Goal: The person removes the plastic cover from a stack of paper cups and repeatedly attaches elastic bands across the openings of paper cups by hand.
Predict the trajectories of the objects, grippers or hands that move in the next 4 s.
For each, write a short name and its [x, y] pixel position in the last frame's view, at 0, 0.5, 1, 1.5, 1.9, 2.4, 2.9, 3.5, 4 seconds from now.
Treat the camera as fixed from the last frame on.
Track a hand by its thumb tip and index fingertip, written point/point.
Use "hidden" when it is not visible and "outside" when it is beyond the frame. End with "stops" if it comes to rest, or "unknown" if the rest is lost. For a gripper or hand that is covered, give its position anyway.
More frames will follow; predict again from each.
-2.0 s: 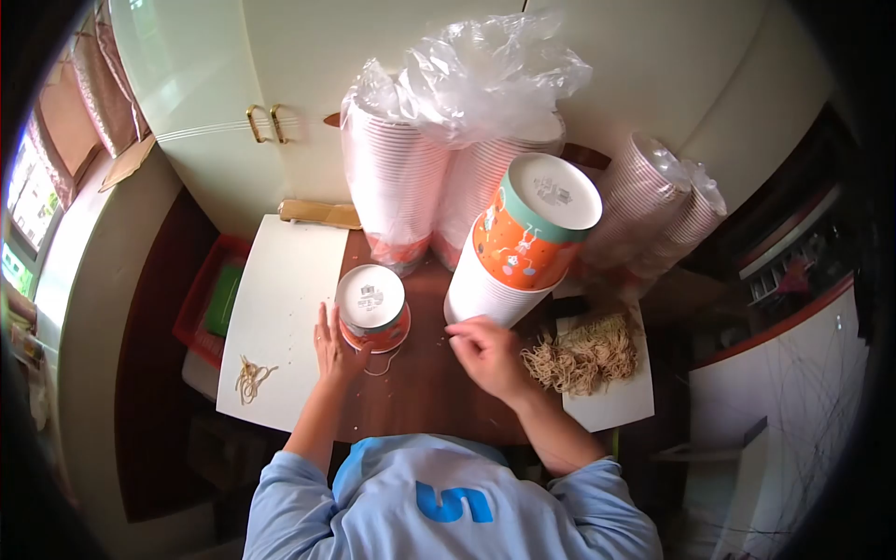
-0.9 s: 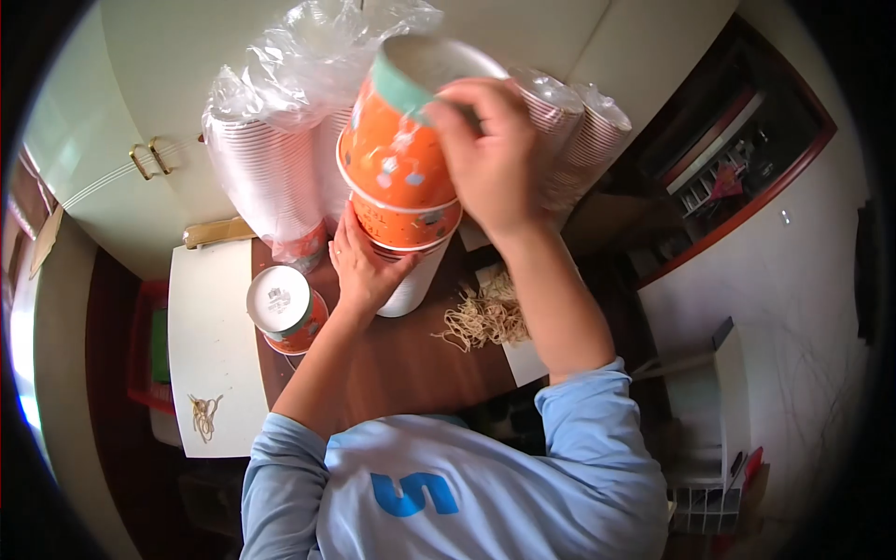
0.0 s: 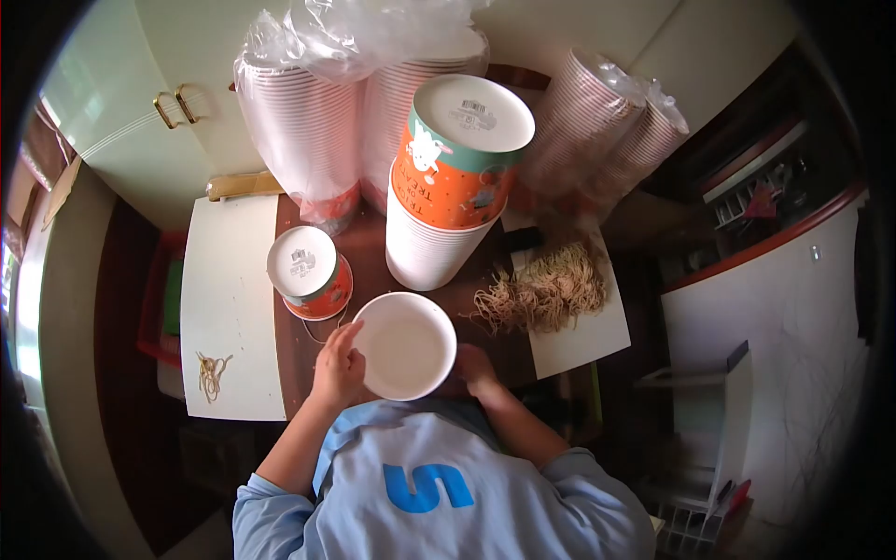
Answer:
orange paper cup with white interior: [403, 346] [394, 360] [390, 356] stops
beige elastic string: hidden [469, 315] [498, 291] [479, 317] [453, 327] [414, 358] [414, 365] [410, 390] [415, 390]
left hand: [353, 354]/[361, 323] [351, 368]/[351, 338] [363, 355]/[362, 333] [444, 318]/[462, 308] [433, 336]/[438, 343] [409, 362]/[414, 369] [407, 364]/[411, 376] [405, 397]/[405, 395] [408, 398]/[408, 395]
right hand: [454, 351]/[450, 345] [473, 324]/[474, 316] [515, 285]/[511, 283] [508, 318]/[506, 318] [476, 340]/[473, 323] [421, 366]/[417, 354] [422, 367]/[421, 362] [421, 396]/[417, 388] [425, 393]/[422, 385]

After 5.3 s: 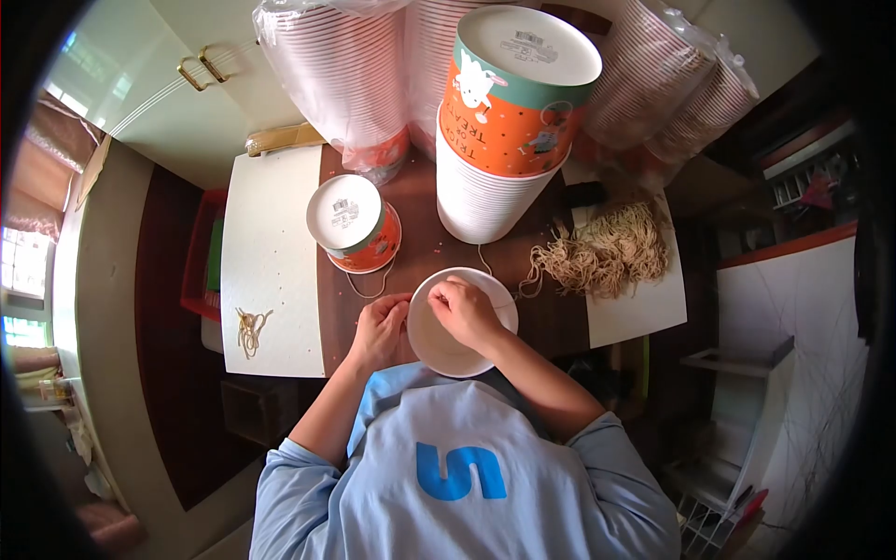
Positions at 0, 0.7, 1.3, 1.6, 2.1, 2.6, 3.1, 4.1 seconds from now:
orange paper cup with white interior: [462, 322] [463, 322] [468, 285] stops
beige elastic string: [497, 304] [495, 303] [484, 276] [483, 273] [485, 266] [432, 302] [433, 314] [437, 289]
left hand: [403, 302]/[415, 298] [408, 301]/[417, 295] [413, 309]/[415, 303] [414, 304]/[414, 298] [407, 300]/[409, 297] [425, 304]/[429, 305] [427, 317]/[428, 318] [407, 305]/[408, 297]

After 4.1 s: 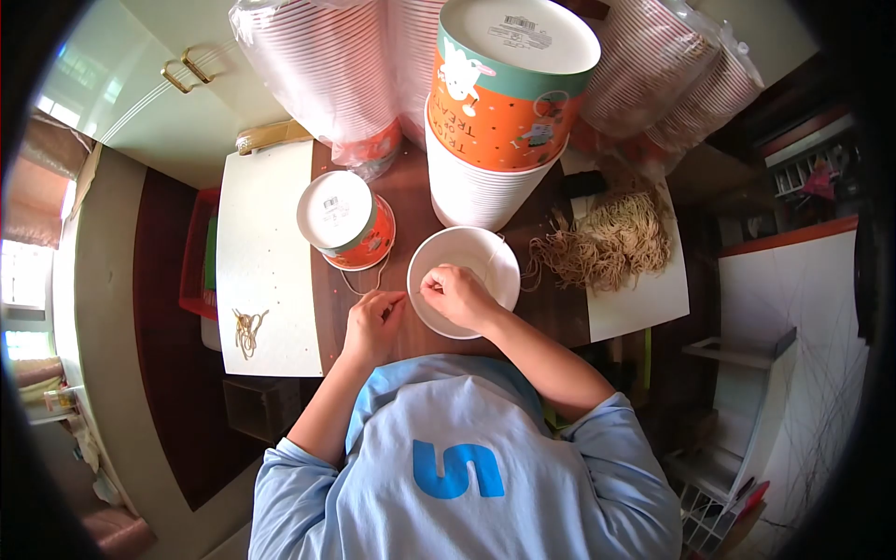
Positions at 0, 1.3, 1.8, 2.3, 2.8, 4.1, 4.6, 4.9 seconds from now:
orange paper cup with white interior: [463, 281] [464, 282] [464, 282] [458, 283] [468, 273] [451, 279] [439, 276] [439, 276]
beige elastic string: [431, 287] [417, 287] [413, 289] [410, 308] [430, 320] [442, 339] stops
left hand: [401, 304]/[402, 296] [407, 304]/[406, 292] [407, 302]/[407, 294] [401, 328]/[401, 330] [427, 338]/[427, 338] [436, 347]/[436, 338] [439, 343]/[441, 347] [438, 347]/[440, 349]
right hand: [425, 289]/[429, 289] [419, 288]/[424, 290] [416, 290]/[420, 291] [459, 355]/[453, 352] [438, 347]/[438, 344] [443, 349]/[446, 349] [449, 340]/[448, 332] [445, 345]/[440, 339]

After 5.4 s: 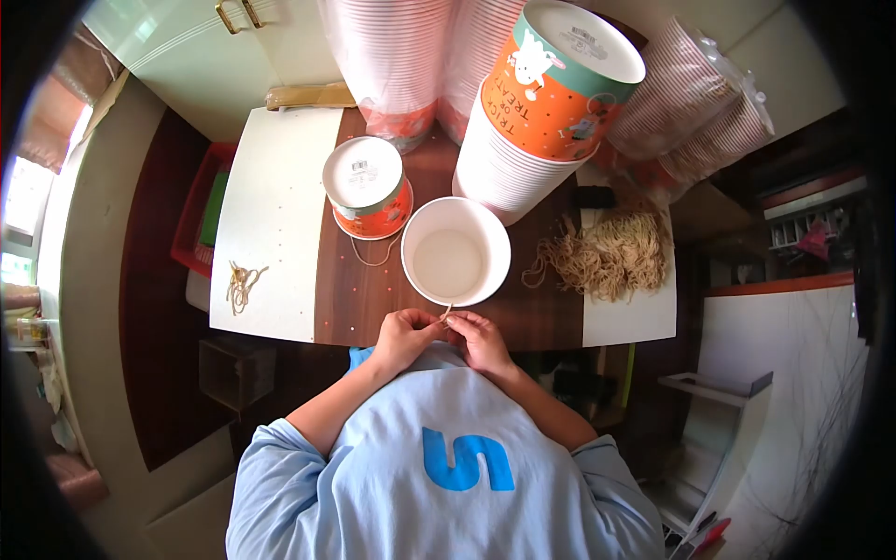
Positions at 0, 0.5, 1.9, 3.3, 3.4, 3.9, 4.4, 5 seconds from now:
orange paper cup with white interior: [455, 252] [457, 257] [458, 258] [444, 268] [445, 268] [469, 281] stops
beige elastic string: [445, 316] [442, 320] [441, 315] [452, 339] [451, 334] [404, 315] [448, 292] [440, 294]
left hand: [442, 326]/[436, 328] [436, 329]/[431, 327] [428, 324]/[430, 319] [443, 368]/[449, 369] [435, 360]/[442, 362] [386, 304]/[389, 313] [417, 289]/[432, 301] [401, 303]/[415, 298]
right hand: [451, 316]/[442, 317] [447, 319]/[440, 322] [447, 312]/[442, 316] [461, 325]/[459, 321] [470, 321]/[469, 318] [479, 326]/[476, 283] [471, 285]/[467, 286] [470, 291]/[470, 296]

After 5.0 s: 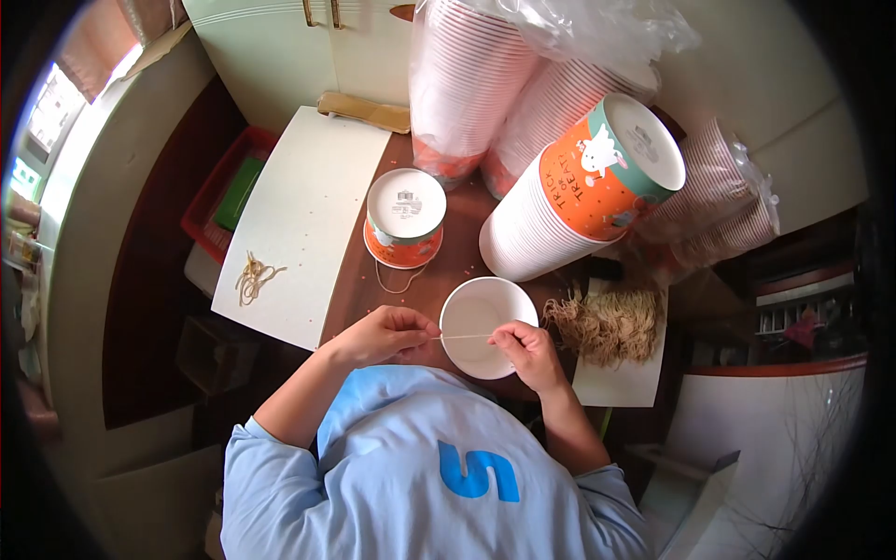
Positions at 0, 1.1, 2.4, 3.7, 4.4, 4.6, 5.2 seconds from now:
orange paper cup with white interior: [489, 328] [489, 328] [489, 328] [473, 339] [476, 339] [485, 338] [488, 341]
beige elastic string: [465, 336] [468, 348] [466, 348] [503, 375] [511, 372] [499, 357] [464, 311]
left hand: [430, 337]/[441, 335] [453, 326]/[459, 348] [461, 346]/[459, 357] [455, 297]/[455, 292] [462, 303]/[454, 291] [459, 315]/[455, 300] [441, 309]/[451, 305]
right hand: [493, 339]/[489, 343] [480, 351]/[481, 346] [471, 351]/[474, 346] [513, 310]/[517, 313] [508, 308]/[512, 311] [504, 302]/[507, 303] [468, 314]/[470, 312]

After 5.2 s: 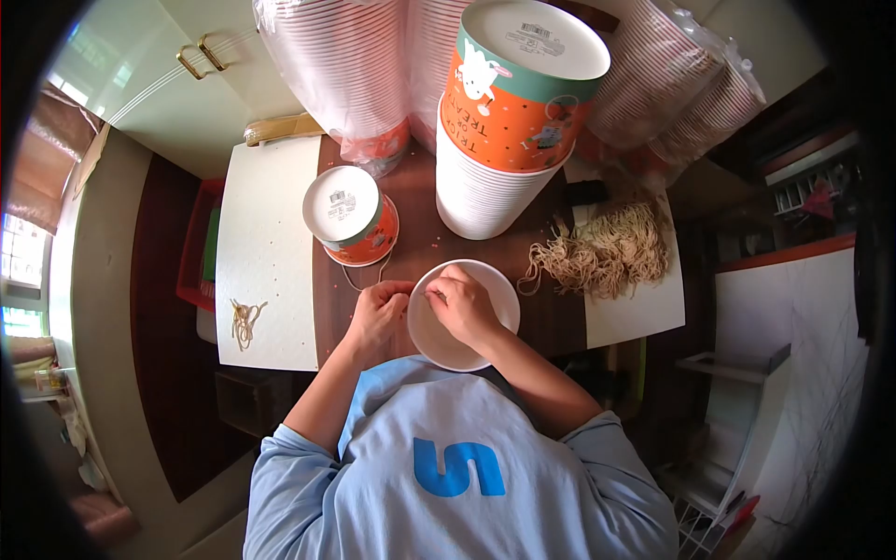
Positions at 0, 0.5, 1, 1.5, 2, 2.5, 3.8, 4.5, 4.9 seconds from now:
orange paper cup with white interior: [463, 315] [465, 313] [460, 271] [459, 276] [459, 276] [459, 276] [459, 282] [462, 315] [462, 316]
beige elastic string: [426, 293] [420, 290] [420, 303] [422, 311] [427, 305] [430, 319] [455, 297] [421, 304] [416, 306]
left hand: [404, 297]/[415, 289] [410, 294]/[419, 288] [414, 311]/[414, 309] [423, 325]/[418, 317] [423, 316]/[414, 308] [423, 318]/[433, 328] [419, 289]/[408, 273] [399, 299]/[404, 299] [398, 307]/[403, 303]
right hand: [431, 294]/[433, 292] [428, 290]/[429, 289] [427, 303]/[425, 300] [429, 307]/[428, 310] [438, 302]/[438, 303] [437, 321]/[435, 315] [456, 300]/[458, 300] [424, 306]/[429, 308] [421, 307]/[425, 309]

